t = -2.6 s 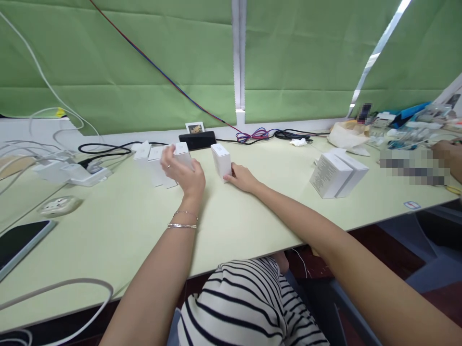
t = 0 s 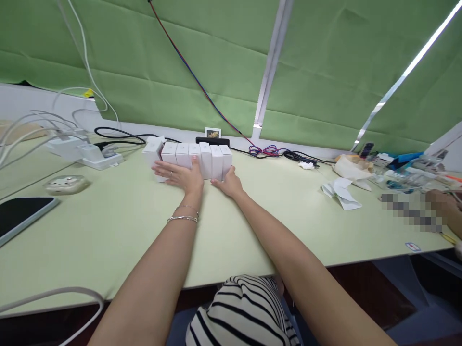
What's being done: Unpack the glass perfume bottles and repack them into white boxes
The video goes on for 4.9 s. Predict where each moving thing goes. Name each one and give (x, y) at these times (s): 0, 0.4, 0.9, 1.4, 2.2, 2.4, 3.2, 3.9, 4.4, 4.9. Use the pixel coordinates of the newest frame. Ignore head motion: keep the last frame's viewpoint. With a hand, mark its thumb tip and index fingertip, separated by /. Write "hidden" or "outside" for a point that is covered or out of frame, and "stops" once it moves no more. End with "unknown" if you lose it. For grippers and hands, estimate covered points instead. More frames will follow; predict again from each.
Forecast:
white perfume box with red picture: (152, 154) (155, 152) (159, 148) stops
white perfume box: (169, 156) (168, 153) (169, 148) stops
white perfume box: (206, 161) (203, 160) (199, 154) (199, 151) (204, 150) stops
white perfume box: (217, 163) (214, 162) (209, 156) (209, 152) stops
white perfume box with green picture: (227, 161) (224, 160) (219, 154) (217, 150) (230, 156) (234, 159) (240, 176) (242, 176) (242, 182) (245, 178)
left hand: (196, 160)/(158, 164) (193, 160)/(158, 165) (189, 153)/(160, 159) (195, 158)/(165, 155) (196, 174)/(173, 168) (195, 174)/(175, 169) (226, 175)/(228, 171) (229, 180)/(239, 175) (232, 176)/(233, 179) (235, 180)/(230, 184)
right hand: (211, 180)/(226, 170) (209, 179)/(225, 169) (204, 170)/(220, 163) (206, 164)/(222, 152) (234, 155)/(240, 155) (239, 162)/(249, 161) (246, 183)/(245, 172) (249, 184)/(246, 175) stops

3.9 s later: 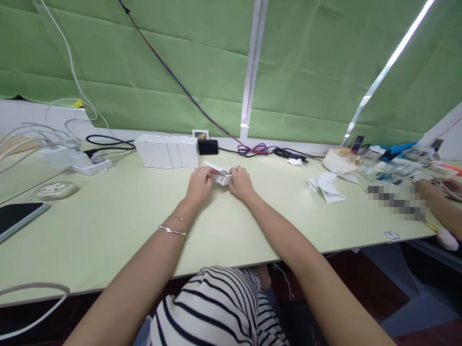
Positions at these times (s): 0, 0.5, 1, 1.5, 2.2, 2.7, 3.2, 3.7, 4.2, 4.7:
white perfume box with green picture: (221, 176) (222, 181) (224, 177) (223, 186) (267, 182) stops
white cardboard insert: hidden hidden hidden hidden (223, 186) (219, 184) (224, 184) (223, 180) (221, 181) (210, 181)
clear glass perfume bottle: hidden hidden hidden hidden hidden (223, 192) (221, 191) (221, 188) (226, 184) (231, 180)
left hand: (210, 180)/(220, 175) (212, 176)/(215, 179) (217, 179)/(214, 183) (219, 191)/(214, 191) (208, 190)/(209, 187) (219, 192)/(213, 190) (214, 195)/(212, 194) (215, 193)/(215, 192) (220, 187)/(214, 185) (194, 177)/(191, 174)
right hand: (232, 183)/(230, 174) (231, 184)/(227, 175) (234, 182)/(230, 173) (218, 202)/(211, 172) (255, 189)/(248, 170) (223, 181)/(224, 179) (216, 198)/(217, 186) (216, 197)/(215, 182) (220, 191)/(219, 178) (226, 184)/(225, 175)

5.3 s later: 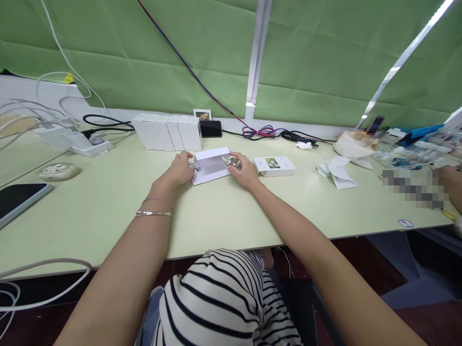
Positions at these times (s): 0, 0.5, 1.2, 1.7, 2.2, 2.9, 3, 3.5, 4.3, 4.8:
white cardboard insert: (211, 164) (212, 166) (214, 164) (214, 164) (214, 164) (213, 165) (210, 164) (226, 174) (219, 175) (222, 173)
clear glass perfume bottle: (234, 162) (234, 161) (236, 162) (236, 160) (236, 161) (235, 161) (233, 166) (250, 151) (190, 152) (191, 152)
clear bottle cap: (192, 165) hidden hidden hidden hidden hidden hidden (179, 158) stops
right hand: (230, 167)/(229, 154) (230, 166)/(229, 155) (230, 166)/(230, 156) (231, 165)/(231, 155) (231, 165)/(231, 156) (230, 167)/(229, 157) (228, 174)/(226, 161) (254, 143)/(255, 141) (189, 154)/(191, 143) (259, 168)/(260, 152)

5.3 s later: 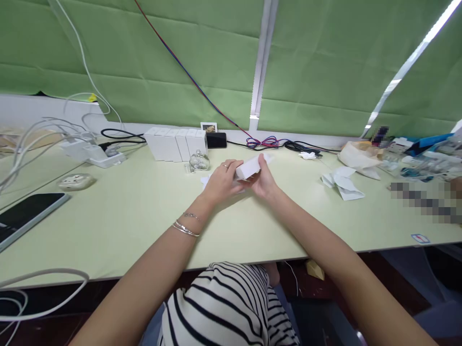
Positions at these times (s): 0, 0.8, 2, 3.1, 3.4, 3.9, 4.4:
white perfume box with green picture: (249, 169) (229, 180) (144, 192) (118, 181) stops
white cardboard insert: (207, 181) (207, 181) (129, 210) (122, 208) stops
clear glass perfume bottle: (199, 162) (199, 162) (199, 162) (172, 162) (163, 160) stops
left hand: (242, 183)/(242, 163) (212, 177)/(214, 166) (154, 190)/(160, 191) (183, 168)/(173, 155) (177, 152)/(157, 143) (192, 174)/(195, 172) (176, 171)/(181, 168)
right hand: (261, 153)/(250, 161) (237, 184)/(232, 176) (267, 175)/(261, 177) stops

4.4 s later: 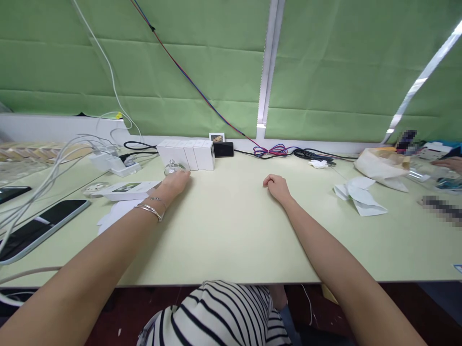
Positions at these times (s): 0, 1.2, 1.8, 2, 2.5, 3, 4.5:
white perfume box with red picture: (163, 155) hidden hidden (197, 111) (240, 190) (243, 188) (243, 192)
right hand: (272, 184)/(265, 185) (269, 183)/(262, 185) (269, 181)/(263, 179) (257, 179)/(268, 161) (242, 207)/(241, 180) (243, 203)/(245, 179) (247, 205)/(245, 183)

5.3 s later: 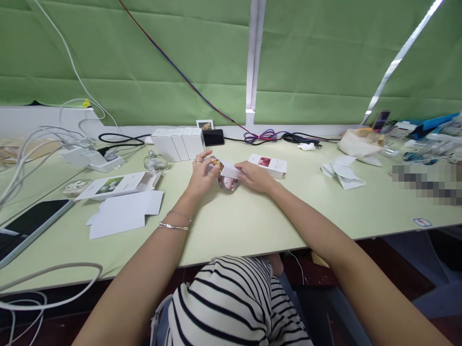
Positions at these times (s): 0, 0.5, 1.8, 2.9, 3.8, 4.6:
white cardboard insert: (230, 171) (239, 160) (213, 185) (273, 256) (229, 215) (229, 215)
pink glass perfume bottle: (228, 183) (226, 178) (255, 165) (234, 173) stops
gold bottle cap: (217, 166) (223, 166) (265, 155) (236, 160) (227, 160) (187, 166)
left hand: (220, 166)/(219, 167) (230, 169)/(228, 169) (217, 172)/(210, 170) (273, 218)/(281, 212) (230, 154)/(232, 157) (224, 159)/(228, 159)
right hand: (238, 177)/(234, 167) (221, 189)/(228, 177) (258, 166)/(258, 160) (233, 175)/(233, 168) (229, 179)/(230, 173) (230, 179)/(232, 173)

